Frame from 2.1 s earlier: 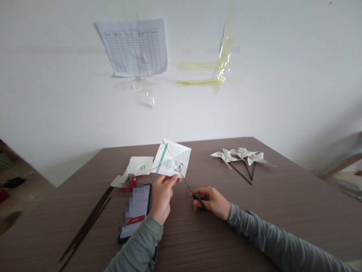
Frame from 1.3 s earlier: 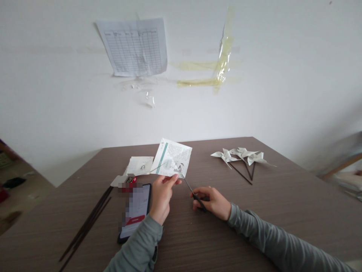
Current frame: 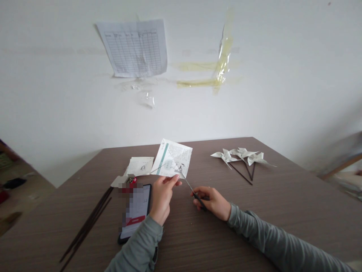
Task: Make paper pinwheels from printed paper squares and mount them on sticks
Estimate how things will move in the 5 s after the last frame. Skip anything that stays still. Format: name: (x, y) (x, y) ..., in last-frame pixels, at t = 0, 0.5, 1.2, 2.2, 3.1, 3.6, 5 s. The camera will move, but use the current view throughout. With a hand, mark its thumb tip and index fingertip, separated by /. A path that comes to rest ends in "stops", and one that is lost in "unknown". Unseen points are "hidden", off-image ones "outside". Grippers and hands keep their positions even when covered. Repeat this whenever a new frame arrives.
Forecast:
left hand: (182, 174)/(176, 177) (184, 175)/(177, 178) (184, 175)/(177, 178) (187, 176)/(180, 181) (187, 177)/(180, 182) (187, 178)/(181, 182) (186, 174)/(179, 179)

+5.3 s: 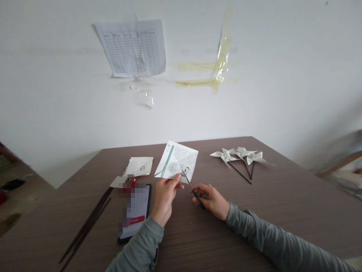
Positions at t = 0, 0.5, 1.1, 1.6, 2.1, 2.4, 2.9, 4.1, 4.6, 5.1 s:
black-handled scissors: (193, 190) (193, 190) (193, 190) (193, 190) (193, 190) (193, 189) (194, 190) (194, 190) (193, 193) (211, 172)

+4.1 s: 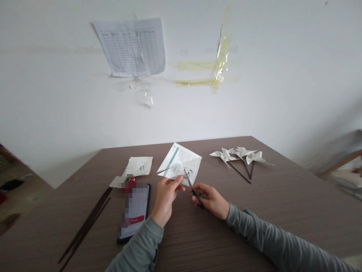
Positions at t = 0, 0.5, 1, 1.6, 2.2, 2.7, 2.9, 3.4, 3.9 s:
printed paper square with teal stripe: (180, 164) (173, 161) (182, 166) (185, 177) (190, 177) (192, 170) (192, 171) (191, 169) (190, 168)
black-handled scissors: (193, 190) (193, 192) (211, 171) (206, 176) (206, 178) (210, 173) (209, 175) stops
left hand: (188, 175)/(179, 180) (180, 171)/(173, 177) (184, 175)/(179, 181) (189, 179)/(184, 187) (189, 177)/(181, 186) (192, 182)/(186, 180) stops
right hand: (184, 201)/(190, 195) (185, 206)/(190, 200) (204, 172)/(205, 167) (201, 181)/(202, 174) (199, 181)/(203, 175) (201, 174)/(207, 170) (199, 176)/(205, 172) stops

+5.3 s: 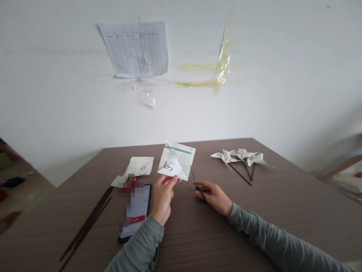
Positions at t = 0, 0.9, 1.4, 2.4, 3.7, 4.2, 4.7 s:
black-handled scissors: (197, 186) (194, 192) stops
right hand: (191, 193)/(190, 184) (189, 199)/(187, 195) stops

